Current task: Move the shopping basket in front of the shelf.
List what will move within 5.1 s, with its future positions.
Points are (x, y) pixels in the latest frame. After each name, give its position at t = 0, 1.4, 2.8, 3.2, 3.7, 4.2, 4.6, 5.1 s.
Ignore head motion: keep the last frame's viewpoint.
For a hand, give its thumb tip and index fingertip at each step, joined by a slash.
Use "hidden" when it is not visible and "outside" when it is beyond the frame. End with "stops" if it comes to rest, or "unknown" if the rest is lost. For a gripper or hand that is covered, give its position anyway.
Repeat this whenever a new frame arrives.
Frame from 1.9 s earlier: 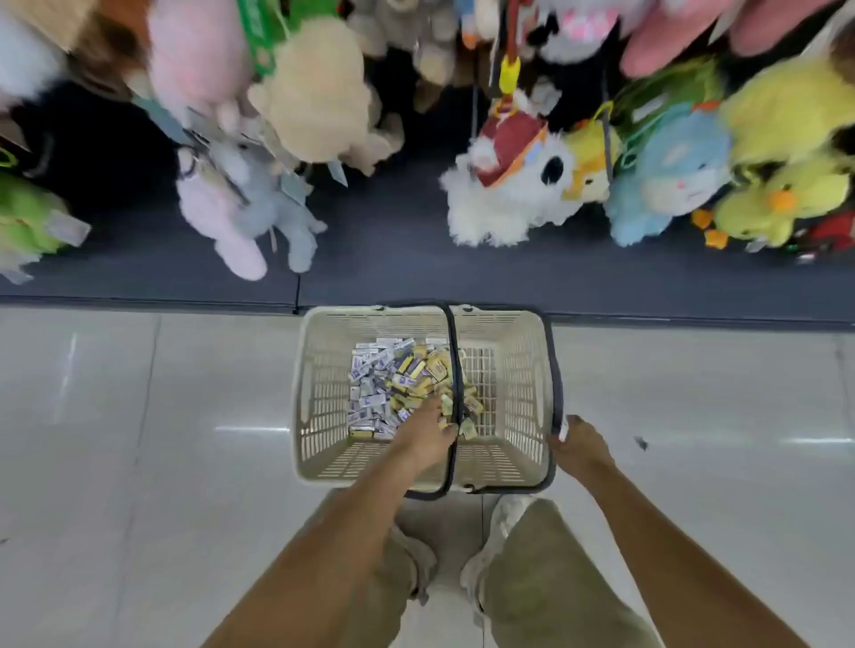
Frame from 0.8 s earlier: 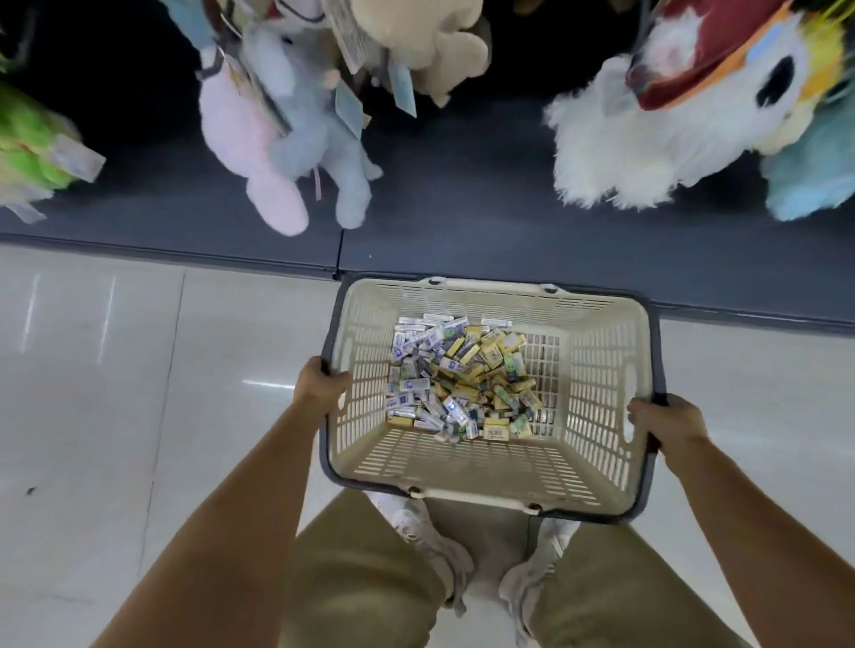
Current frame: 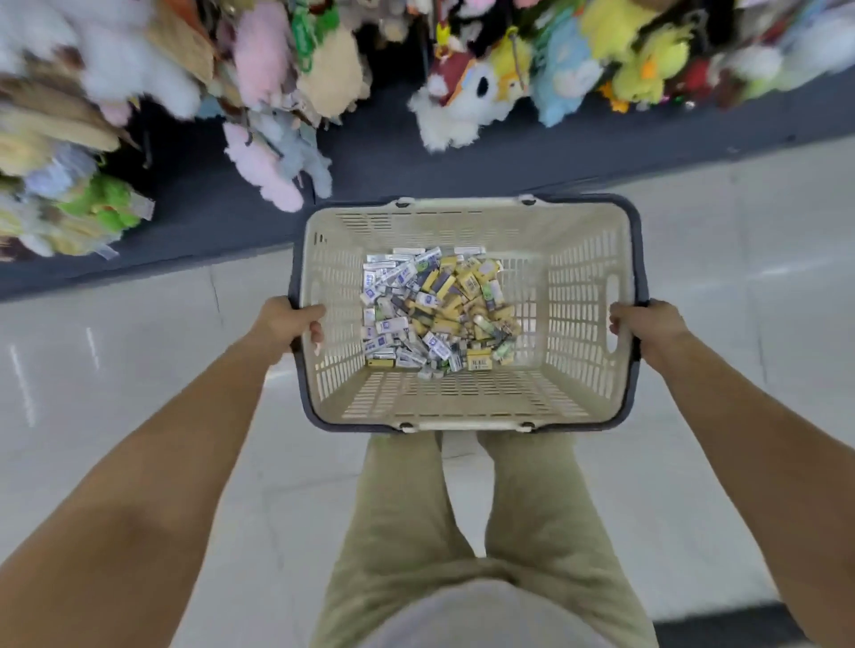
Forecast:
beige shopping basket: (468, 314) outside outside outside outside outside outside outside
left hand: (321, 312)/(315, 321) outside outside outside outside outside outside outside
right hand: (614, 315)/(619, 319) outside outside outside outside outside outside outside

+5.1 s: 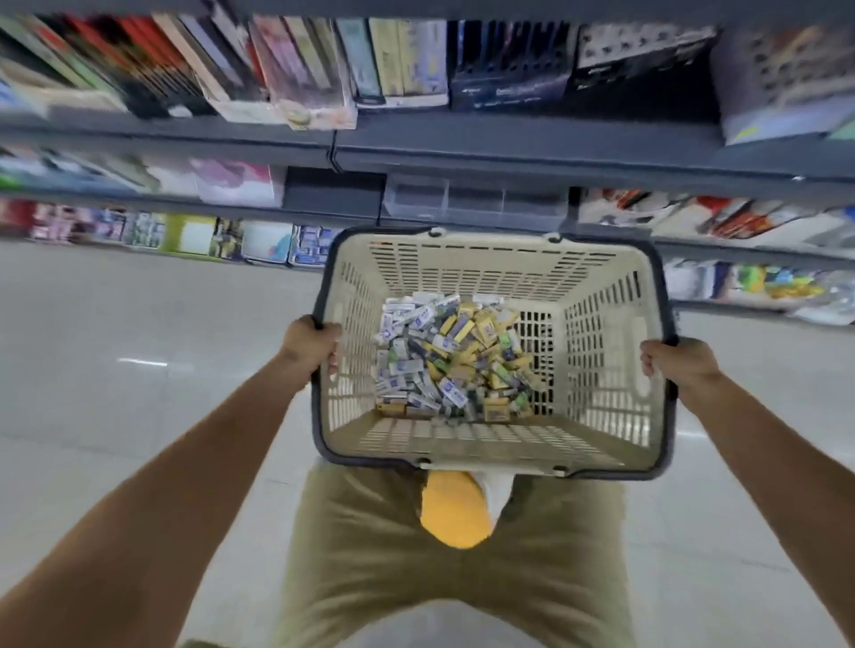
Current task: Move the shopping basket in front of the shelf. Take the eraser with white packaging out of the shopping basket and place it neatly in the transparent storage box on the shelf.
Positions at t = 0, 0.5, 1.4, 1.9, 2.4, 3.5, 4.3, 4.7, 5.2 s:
beige shopping basket: (492, 353) (485, 337) (478, 341) stops
white and blue eraser: hidden hidden hidden (444, 302) (448, 297) (422, 294) (423, 280) (436, 292) (394, 273)
white and blue eraser: hidden hidden hidden hidden (461, 321) (430, 293) (431, 282) (442, 293) (406, 271)
left hand: (335, 333)/(332, 340) (365, 315)/(363, 319) (441, 322)/(435, 314) (440, 308)/(440, 302) (444, 300)/(441, 288) (433, 290)/(433, 290) (440, 286)/(435, 276) (450, 298)/(451, 288) (412, 273)/(409, 264)
right hand: (643, 348)/(646, 356) (603, 348)/(599, 353) (470, 331)/(467, 326) (448, 331)/(446, 313) (460, 319)/(465, 312) (469, 300)/(459, 293) (457, 305)/(456, 294) (451, 294)/(452, 292) (433, 301)/(431, 293)

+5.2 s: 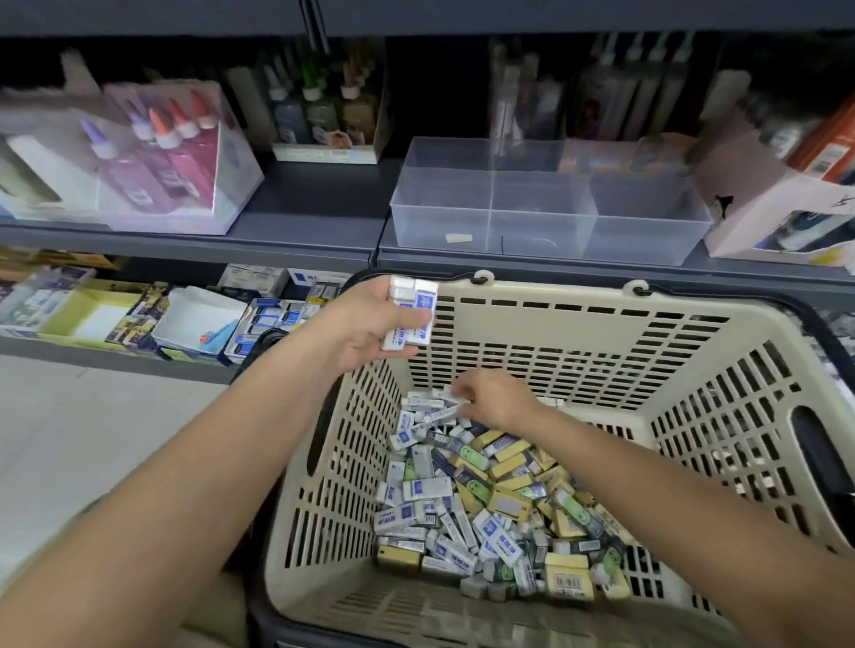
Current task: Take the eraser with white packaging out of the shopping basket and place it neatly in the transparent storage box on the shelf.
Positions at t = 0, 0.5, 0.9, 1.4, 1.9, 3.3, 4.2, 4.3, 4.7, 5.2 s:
white and blue eraser: (398, 313) (395, 289) (370, 256) (368, 248) (351, 210) (334, 209) (337, 215) (342, 212) (367, 193) (378, 183)
white and blue eraser: (422, 311) (420, 288) (396, 254) (393, 243) (372, 209) (351, 217) (403, 176) (401, 192) hidden hidden
white and blue eraser: (442, 414) (435, 402) (426, 297) (410, 215) (417, 172) (398, 222) stops
left hand: (432, 316)/(429, 295) (426, 291)/(425, 270) (406, 254)/(401, 238) (403, 239)/(400, 225) (376, 209)/(371, 195) (366, 206)/(363, 203) (341, 192)/(345, 199) (342, 201)/(353, 198) (369, 206)/(371, 176) (379, 187)/(383, 174)
right hand: (456, 406)/(452, 394) (437, 402)/(435, 401) (430, 297)/(428, 278) (418, 196)/(406, 191) (429, 164)/(419, 154) (396, 187)/(396, 188) (410, 160)/(409, 155) (406, 178)/(405, 176) (380, 157)/(380, 170) (376, 148)/(372, 166)

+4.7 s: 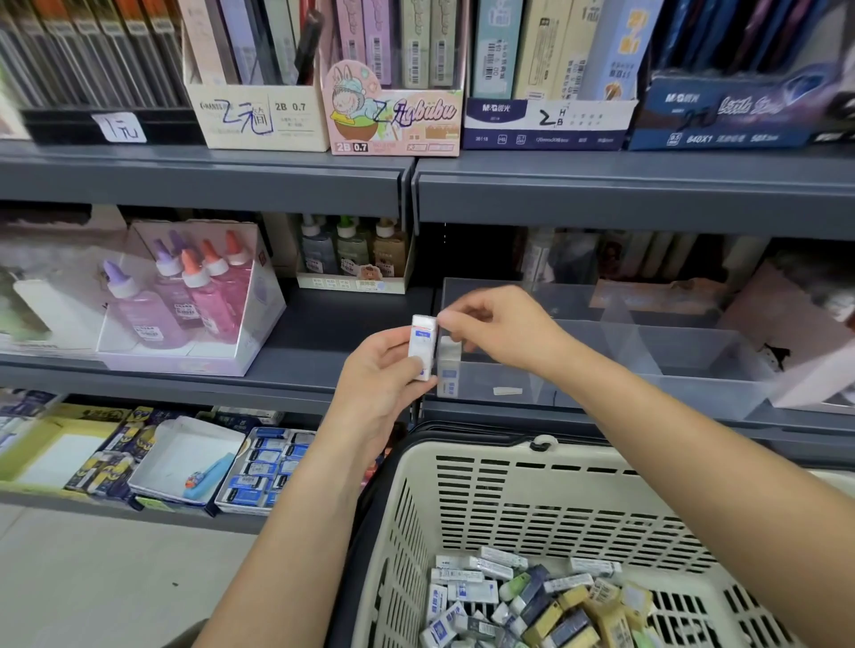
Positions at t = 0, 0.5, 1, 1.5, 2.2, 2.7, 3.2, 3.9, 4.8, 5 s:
white and blue eraser: (422, 347) (440, 342) (450, 340) hidden hidden hidden hidden hidden hidden hidden
white and blue eraser: hidden hidden hidden hidden hidden hidden hidden hidden (589, 598) (581, 574)
white and blue eraser: hidden hidden hidden hidden hidden hidden hidden hidden (561, 537) (553, 517)
left hand: (423, 361)/(426, 330) (439, 344)/(442, 331) (443, 375)/(442, 349) (447, 416)/(441, 385) (491, 558)/(477, 526) (500, 638)/(488, 599) (488, 623)/(487, 596) (487, 616)/(485, 591) (629, 527)/(622, 535) (618, 518)/(609, 519)
right hand: (439, 313)/(436, 323) (442, 309)/(436, 326) (456, 329)/(451, 331) (517, 365)/(503, 363) outside/(519, 596) outside outside outside (592, 585)/(566, 530) (592, 596)/(576, 509)

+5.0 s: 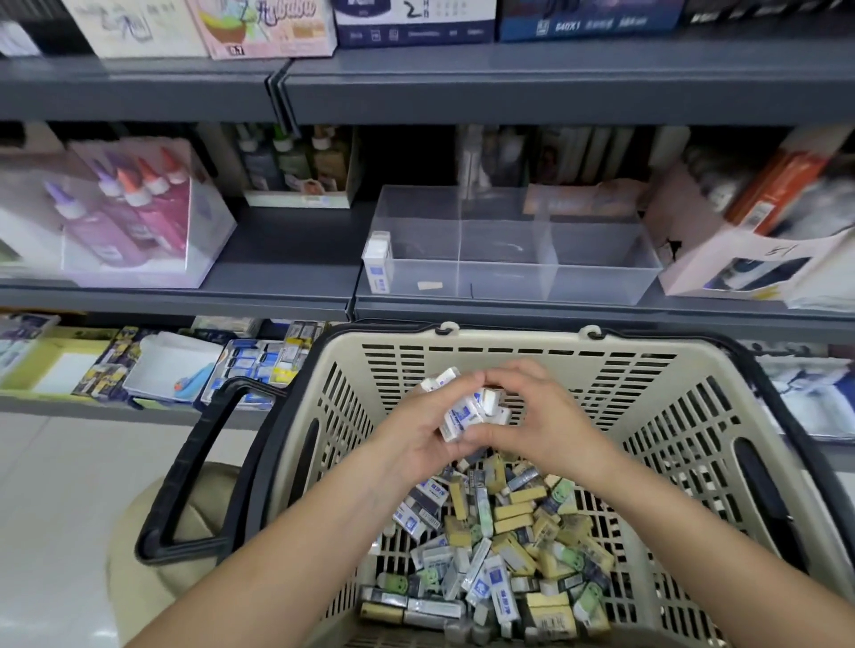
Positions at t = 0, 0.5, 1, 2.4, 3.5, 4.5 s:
white and blue eraser: (481, 402) (464, 321) (419, 229) (392, 237) hidden hidden
white and blue eraser: (496, 415) (442, 350) (393, 296) (389, 293) (403, 267) (388, 212)
white and blue eraser: (457, 420) (412, 357) (373, 308) (369, 291) (377, 293) (360, 282)
white and blue eraser: (440, 381) (402, 312) (348, 273) (350, 277) (349, 288) (335, 276)
left hand: (489, 379)/(487, 381) (448, 322)/(438, 310) (387, 260)/(374, 260) (381, 257)/(369, 246) (379, 267)/(380, 258) (362, 253)/(353, 248)
right hand: (460, 431)/(461, 375) (474, 331)/(470, 312) (434, 212)/(426, 202) (400, 224)/(390, 225) (408, 269)/(398, 258) (388, 199)/(386, 196)

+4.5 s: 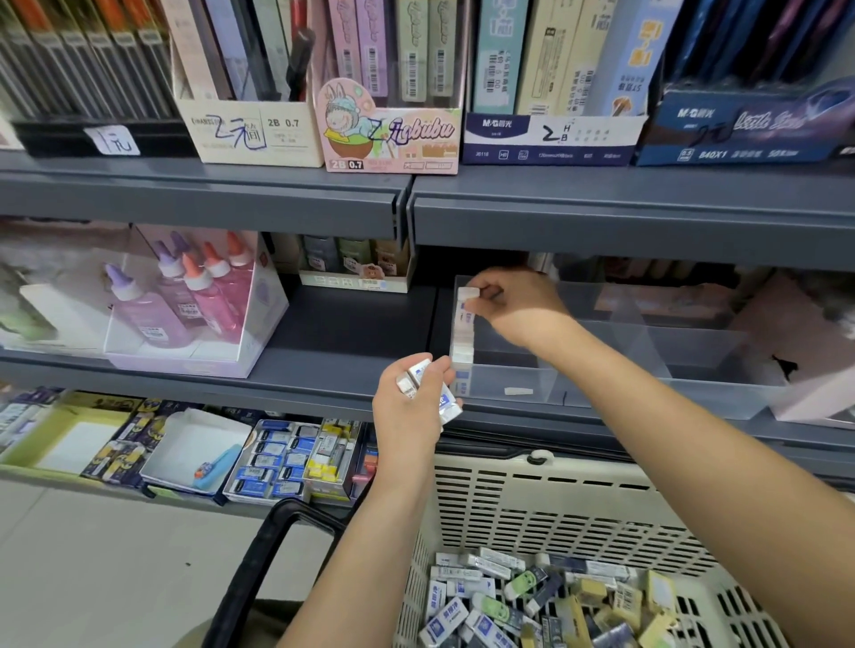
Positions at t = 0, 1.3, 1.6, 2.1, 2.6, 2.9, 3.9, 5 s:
white and blue eraser: (438, 393) (488, 369) (499, 387) (488, 357) (483, 375) stops
white and blue eraser: (409, 383) (436, 401) (437, 396) (428, 405) (452, 385) (474, 372) (487, 354) hidden
left hand: (442, 360)/(432, 353) (475, 379)/(478, 375) (480, 374)/(480, 381) (424, 367)/(431, 373) (453, 389)/(454, 344) (469, 373)/(479, 363) (472, 414)/(468, 383) (523, 604)/(518, 585)
right hand: (467, 298)/(464, 294) (504, 352)/(498, 350) (488, 403)/(482, 370) (492, 352)/(485, 343) (470, 341)/(463, 346) (481, 347)/(472, 348) (509, 363)/(501, 345) outside

